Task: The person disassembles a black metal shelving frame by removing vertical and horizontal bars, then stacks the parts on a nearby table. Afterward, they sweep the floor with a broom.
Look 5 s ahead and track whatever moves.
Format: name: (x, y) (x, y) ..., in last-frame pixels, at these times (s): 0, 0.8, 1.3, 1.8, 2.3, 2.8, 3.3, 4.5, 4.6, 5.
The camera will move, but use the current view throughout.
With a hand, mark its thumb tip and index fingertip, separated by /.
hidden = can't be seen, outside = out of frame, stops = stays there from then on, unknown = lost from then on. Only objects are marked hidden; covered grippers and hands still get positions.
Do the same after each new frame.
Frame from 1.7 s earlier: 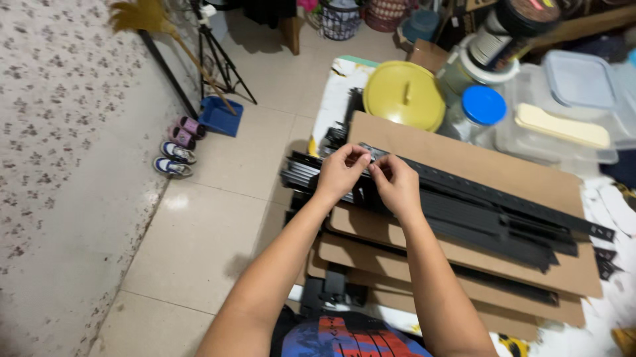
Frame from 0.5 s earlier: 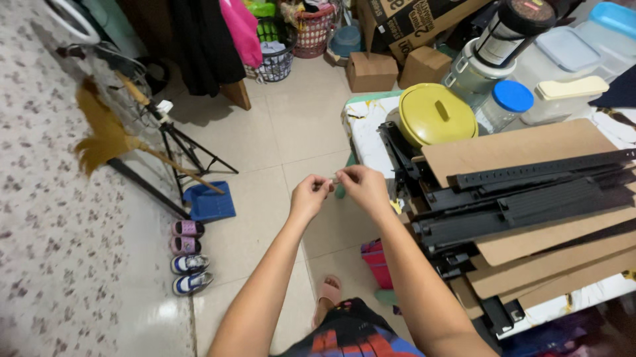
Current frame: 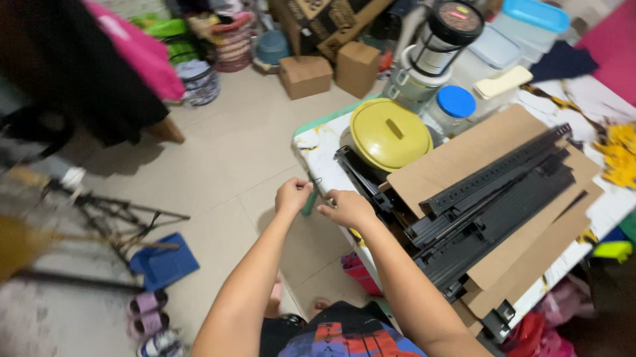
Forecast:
small metal wire clip: (317, 185) (317, 141) (323, 144) hidden hidden hidden hidden hidden hidden hidden
left hand: (311, 185)/(306, 187) (312, 141)/(311, 142) (316, 134)/(312, 128) (342, 143)/(339, 146) (393, 147)/(392, 140) (518, 294)/(518, 289) outside outside outside outside
right hand: (320, 210)/(328, 197) (341, 167)/(349, 169) (341, 165)/(349, 167) (341, 156)/(348, 156) (403, 161)/(406, 164) (516, 308)/(504, 314) outside outside outside outside

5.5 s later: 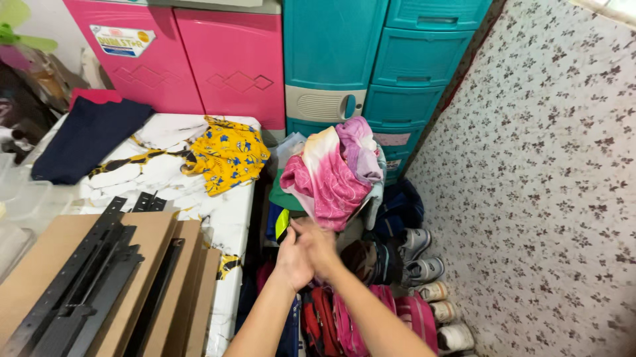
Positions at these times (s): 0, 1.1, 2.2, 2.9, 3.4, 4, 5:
short black ribbed metal bar: (101, 302) (101, 302) (101, 302) (101, 302) (101, 302) (101, 302) (189, 297)
left hand: (290, 228)/(321, 228) (323, 216)/(344, 212) (266, 264)/(279, 252) (226, 318)/(236, 302) (210, 315)/(201, 303) (186, 313)/(164, 302) (162, 307)/(165, 308)
right hand: (302, 241)/(299, 230) (354, 221)/(351, 215) (296, 251)/(288, 232) (285, 304)/(277, 285) (243, 297)/(230, 291) (221, 295)/(205, 285) (215, 258)/(208, 247)

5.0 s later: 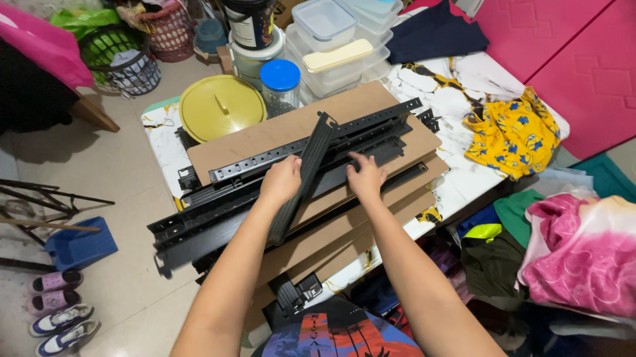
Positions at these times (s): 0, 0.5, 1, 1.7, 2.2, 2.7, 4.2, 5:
short black ribbed metal bar: (302, 177) (316, 196) (333, 186) (334, 221) (312, 218) (307, 194) hidden hidden
left hand: (299, 160)/(298, 163) (310, 177)/(308, 180) (316, 177)/(313, 167) (324, 206)/(315, 195) (298, 205)/(299, 188) (298, 164)/(301, 162) (208, 302)/(207, 310) outside
right hand: (348, 168)/(351, 156) (352, 166)/(356, 165) (365, 171)/(368, 170) (331, 178)/(337, 182) (327, 180)/(328, 187) (327, 168)/(332, 165) (211, 306)/(223, 300) outside

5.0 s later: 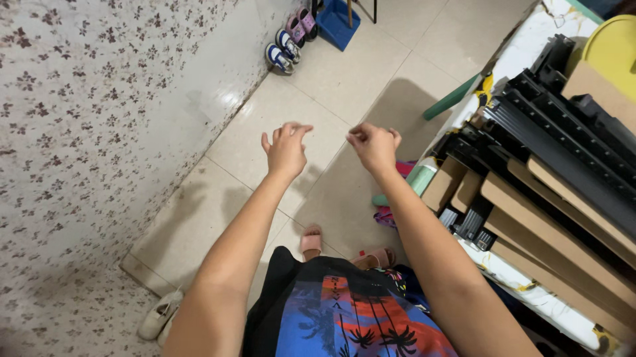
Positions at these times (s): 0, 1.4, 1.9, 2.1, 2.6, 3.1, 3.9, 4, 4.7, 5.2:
straw broom with wooden handle: (350, 12) (350, 12) (350, 12) (350, 12) (350, 12) (350, 12) (350, 12) (350, 12) outside outside
left hand: (303, 139)/(310, 127) (360, 149)/(364, 130) (360, 168)/(347, 150) (370, 171)/(355, 152) (358, 162)/(345, 142) (336, 99)/(331, 78) outside outside outside outside
right hand: (350, 138)/(353, 135) (373, 136)/(341, 139) (368, 149)/(368, 131) (372, 153)/(370, 135) (369, 148)/(372, 129) (339, 91)/(347, 77) outside outside outside (338, 6)/outside

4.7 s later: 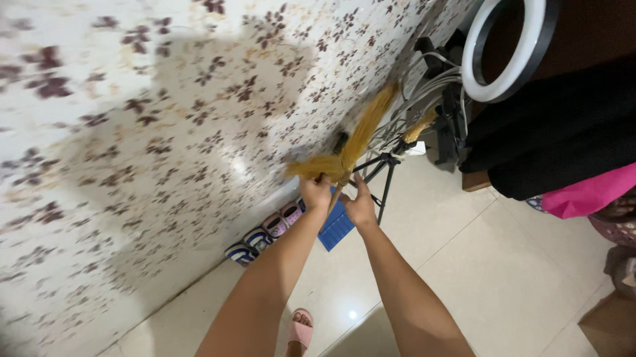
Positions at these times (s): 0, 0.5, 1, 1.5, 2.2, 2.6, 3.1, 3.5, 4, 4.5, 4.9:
straw broom with wooden handle: (345, 174) (338, 225) (233, 317) outside outside outside outside outside outside outside outside
left hand: (323, 173)/(316, 165) (293, 205)/(282, 195) (269, 307)/(252, 291) outside outside outside outside outside outside outside outside
right hand: (341, 196)/(358, 174) (333, 225)/(355, 209) (258, 300)/(269, 286) outside outside outside outside outside outside outside outside

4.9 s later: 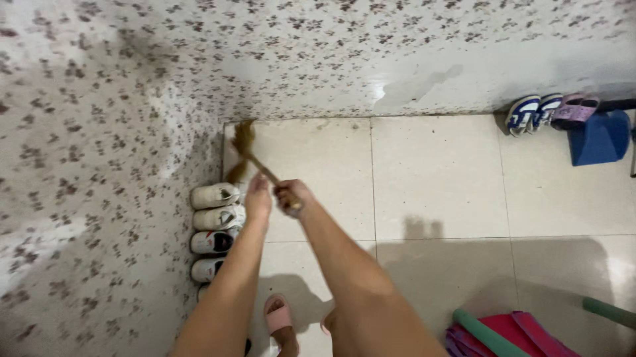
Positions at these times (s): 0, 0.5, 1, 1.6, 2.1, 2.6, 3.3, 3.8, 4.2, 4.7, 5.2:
straw broom with wooden handle: (255, 162) (381, 177) (299, 214) (256, 233) (333, 220) (331, 226) (304, 265) (316, 230) (342, 219) (280, 174) (398, 162)
left hand: (265, 178)/(264, 175) (321, 203)/(313, 190) (276, 234)/(269, 220) (271, 245)/(268, 233) (262, 251)/(255, 238) (275, 251)/(270, 237) (272, 224)/(261, 210) (290, 225)/(280, 211) (295, 245)/(287, 230) (300, 198)/(292, 185) (341, 158)/(336, 143)
right hand: (277, 187)/(276, 190) (387, 214)/(380, 219) (324, 250)/(320, 249) (288, 277)/(287, 280) (350, 274)/(347, 267) (347, 255)/(345, 263) (338, 278)/(337, 279) (326, 284)/(323, 284) (375, 243)/(373, 249) (302, 246)/(303, 245) (416, 196)/(414, 199)

